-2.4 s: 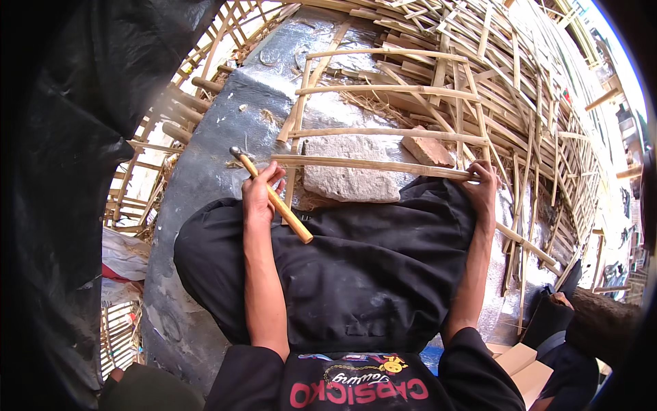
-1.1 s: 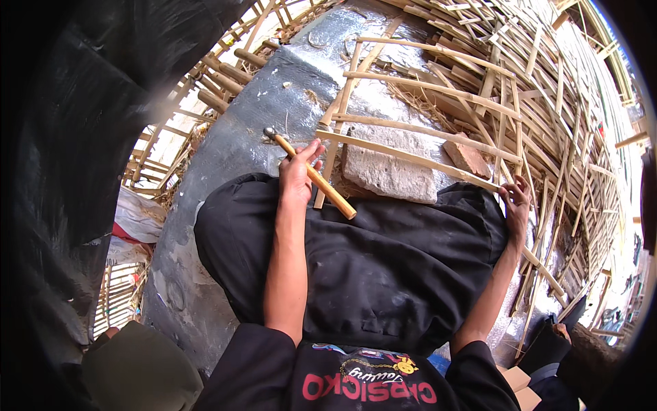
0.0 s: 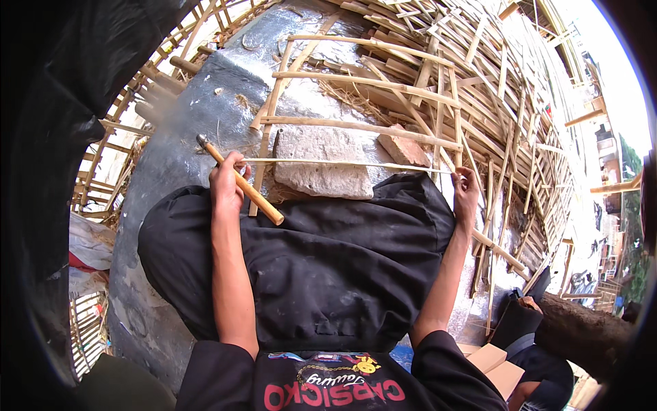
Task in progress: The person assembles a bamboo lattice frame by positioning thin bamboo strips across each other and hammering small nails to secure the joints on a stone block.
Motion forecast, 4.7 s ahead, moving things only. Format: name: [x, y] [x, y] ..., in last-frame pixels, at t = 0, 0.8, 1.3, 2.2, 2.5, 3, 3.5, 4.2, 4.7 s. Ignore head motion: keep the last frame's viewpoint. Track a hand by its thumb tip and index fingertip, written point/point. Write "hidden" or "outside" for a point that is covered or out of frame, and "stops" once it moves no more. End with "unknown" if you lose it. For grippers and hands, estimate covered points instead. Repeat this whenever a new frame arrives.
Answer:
flat bamboo strip: [349, 162] [360, 166] [367, 175] hidden hidden hidden hidden hidden hidden
wide pale bamboo strip: hidden hidden hidden hidden [473, 176] [515, 205] [458, 171] [356, 159] [353, 162]
left hand: [238, 153]/[237, 157] [250, 156]/[237, 161] [248, 152]/[237, 159] [260, 144]/[256, 157] [255, 146]/[248, 158] [254, 143]/[252, 156] [253, 141]/[248, 155] [250, 150]/[239, 158] [257, 156]/[246, 163]
right hand: [452, 173]/[456, 171] [461, 177]/[465, 171] [411, 182]/[418, 171] [450, 177]/[451, 172] [495, 207]/[492, 207] [556, 269]/[551, 263] [545, 239]/[538, 233] [466, 171]/[458, 171] [445, 164]/[438, 167]

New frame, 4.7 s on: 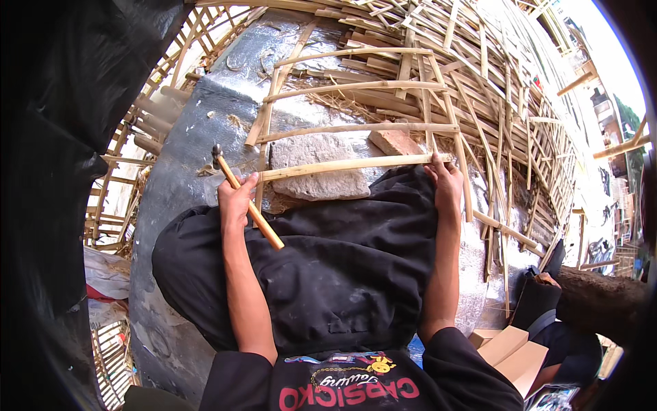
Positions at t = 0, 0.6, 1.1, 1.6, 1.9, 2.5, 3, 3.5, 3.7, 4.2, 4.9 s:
thin bamboo strip: hidden hidden [433, 162] [436, 163] [427, 167] [406, 176] [363, 171] [358, 167] [363, 169] [357, 177] [364, 186]
left hand: [255, 172]/[245, 180] [252, 175]/[246, 180] [243, 168]/[243, 179] [241, 168]/[241, 176] [244, 168]/[242, 175] [247, 164]/[249, 172] [262, 172]/[261, 180] [254, 174]/[245, 179] [255, 172]/[245, 176] [254, 172]/[242, 174] [256, 183]/[240, 182]
right hand: [438, 153]/[432, 157] [443, 154]/[440, 155] [536, 207]/[530, 199] [439, 188]/[442, 186] [468, 206]/[464, 206] [449, 186]/[447, 188] [383, 167]/[387, 166] [479, 161]/[479, 164] [476, 171]/[463, 181] [463, 173]/[458, 178] [474, 183]/[470, 182]

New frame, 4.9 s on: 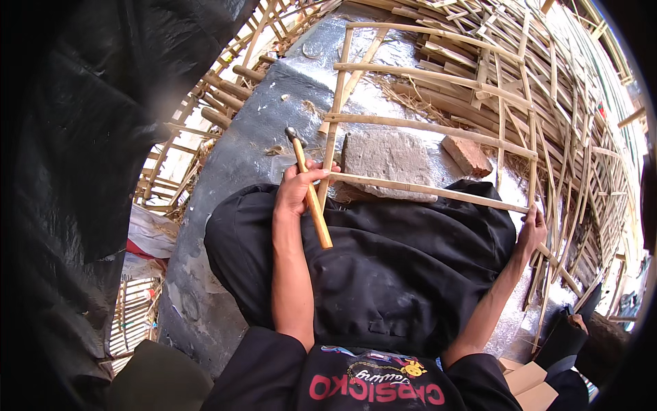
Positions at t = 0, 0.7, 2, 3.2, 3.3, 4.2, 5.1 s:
hammer with wooden handle: [310, 191] [327, 191] [330, 191] [337, 190] stops
bamboo lattice frame: [436, 76] [457, 82] [455, 86] [460, 87] [460, 85] [459, 84] [464, 74]
thin bamboo strip: [431, 190] [444, 190] [443, 187] [446, 183] stops
left hand: [326, 170]/[310, 167] [346, 165]/[332, 168] [346, 160]/[336, 173] [353, 156]/[346, 169] [353, 156]/[346, 169] [349, 159]/[341, 171] [349, 159]/[339, 168]
right hand: [534, 205]/[530, 204] [541, 211]/[537, 210] [538, 208]/[530, 214] [540, 207]/[533, 213] [540, 208]/[534, 213] [541, 210]/[533, 213] [549, 208]/[545, 210]

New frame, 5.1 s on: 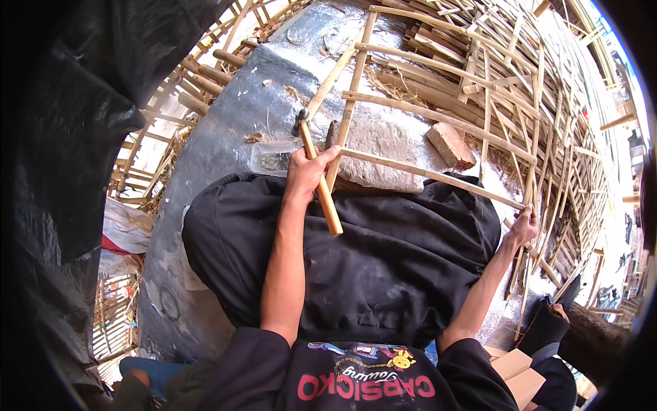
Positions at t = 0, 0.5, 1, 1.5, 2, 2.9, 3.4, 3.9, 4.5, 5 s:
bamboo lattice frame: [452, 70] [447, 73] [447, 80] [455, 86] [455, 86] [450, 84] [454, 73] [458, 63] [445, 68] [443, 68]
left hand: [336, 148]/[325, 157] [344, 153]/[325, 160] [337, 151]/[319, 158] [335, 150]/[316, 155] [334, 152]/[316, 153] [335, 156]/[321, 158] [339, 156]/[331, 168] [344, 151]/[332, 165] [351, 150]/[337, 168] [350, 151]/[334, 171]
right hand: [531, 204]/[526, 205] [530, 205]/[531, 206] [525, 204]/[518, 205] [522, 208]/[516, 211] [523, 209]/[515, 212] [525, 210]/[522, 212] [542, 209]/[545, 211] [548, 198]/[552, 199] [538, 186]/[538, 186] [531, 186]/[530, 186]

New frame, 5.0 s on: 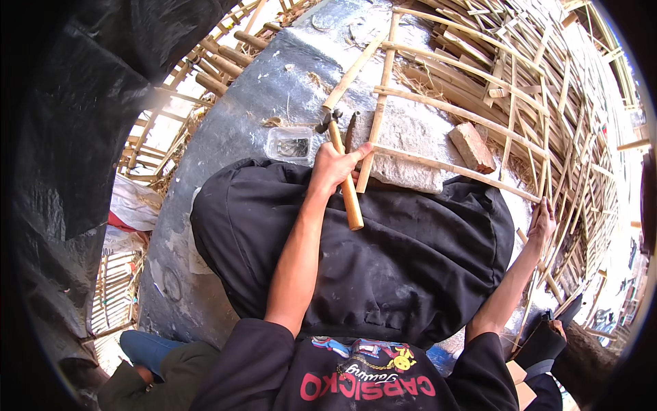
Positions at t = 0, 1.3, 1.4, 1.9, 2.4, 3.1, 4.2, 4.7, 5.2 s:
hammer with wooden handle: [344, 173] [353, 138] [352, 139] [350, 148] [351, 147] [356, 171] [353, 171] [365, 165] [358, 170]
bamboo lattice frame: [470, 68] [458, 66] [460, 65] [461, 69] [461, 66] [466, 68] [466, 70] [460, 82] [454, 81]
left hand: [371, 144]/[352, 162] [386, 145]/[356, 155] [392, 142]/[366, 158] [380, 145]/[360, 170] [383, 144]/[360, 167] [376, 145]/[356, 162] [379, 146]/[360, 159] [386, 144]/[355, 146] [380, 146]/[356, 157]
right hand: [545, 198]/[545, 198] [285, 138]/[290, 141] [288, 138]/[293, 141] [279, 142]/[285, 146] [283, 133]/[284, 135] [399, 133]/[393, 130] [402, 138]/[404, 136] [407, 132]/[410, 129] [390, 135]/[391, 133]

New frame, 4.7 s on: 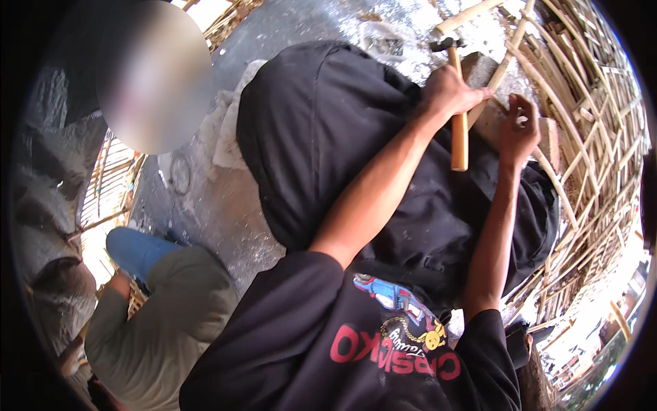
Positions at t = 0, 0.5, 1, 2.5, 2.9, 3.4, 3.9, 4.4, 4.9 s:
hammer with wooden handle: [458, 106] [450, 108] [445, 109] [452, 108] [453, 107] [446, 109] [438, 115] [438, 127] [448, 134]
bamboo lattice frame: [570, 87] [567, 84] [572, 76] [574, 73] [571, 72] [576, 77] stops
small metal nail: [505, 97] [500, 96] [494, 95] [491, 89] [491, 88] [488, 92] [489, 92] stops
left hand: [490, 98]/[452, 82] [484, 97]/[452, 94] [485, 96]/[460, 102] [484, 95]/[461, 98] [482, 94]/[459, 98] [469, 88]/[449, 85] [456, 92]/[435, 92] [459, 84]/[453, 69] [498, 99]/[499, 89]
right hand: [513, 99]/[515, 98] [502, 93]/[501, 91] [500, 96]/[500, 96] [492, 97]/[497, 88] [495, 99]/[498, 86] [491, 95]/[499, 88] [495, 103]/[495, 94] [492, 101]/[494, 94] [489, 101]/[504, 105]

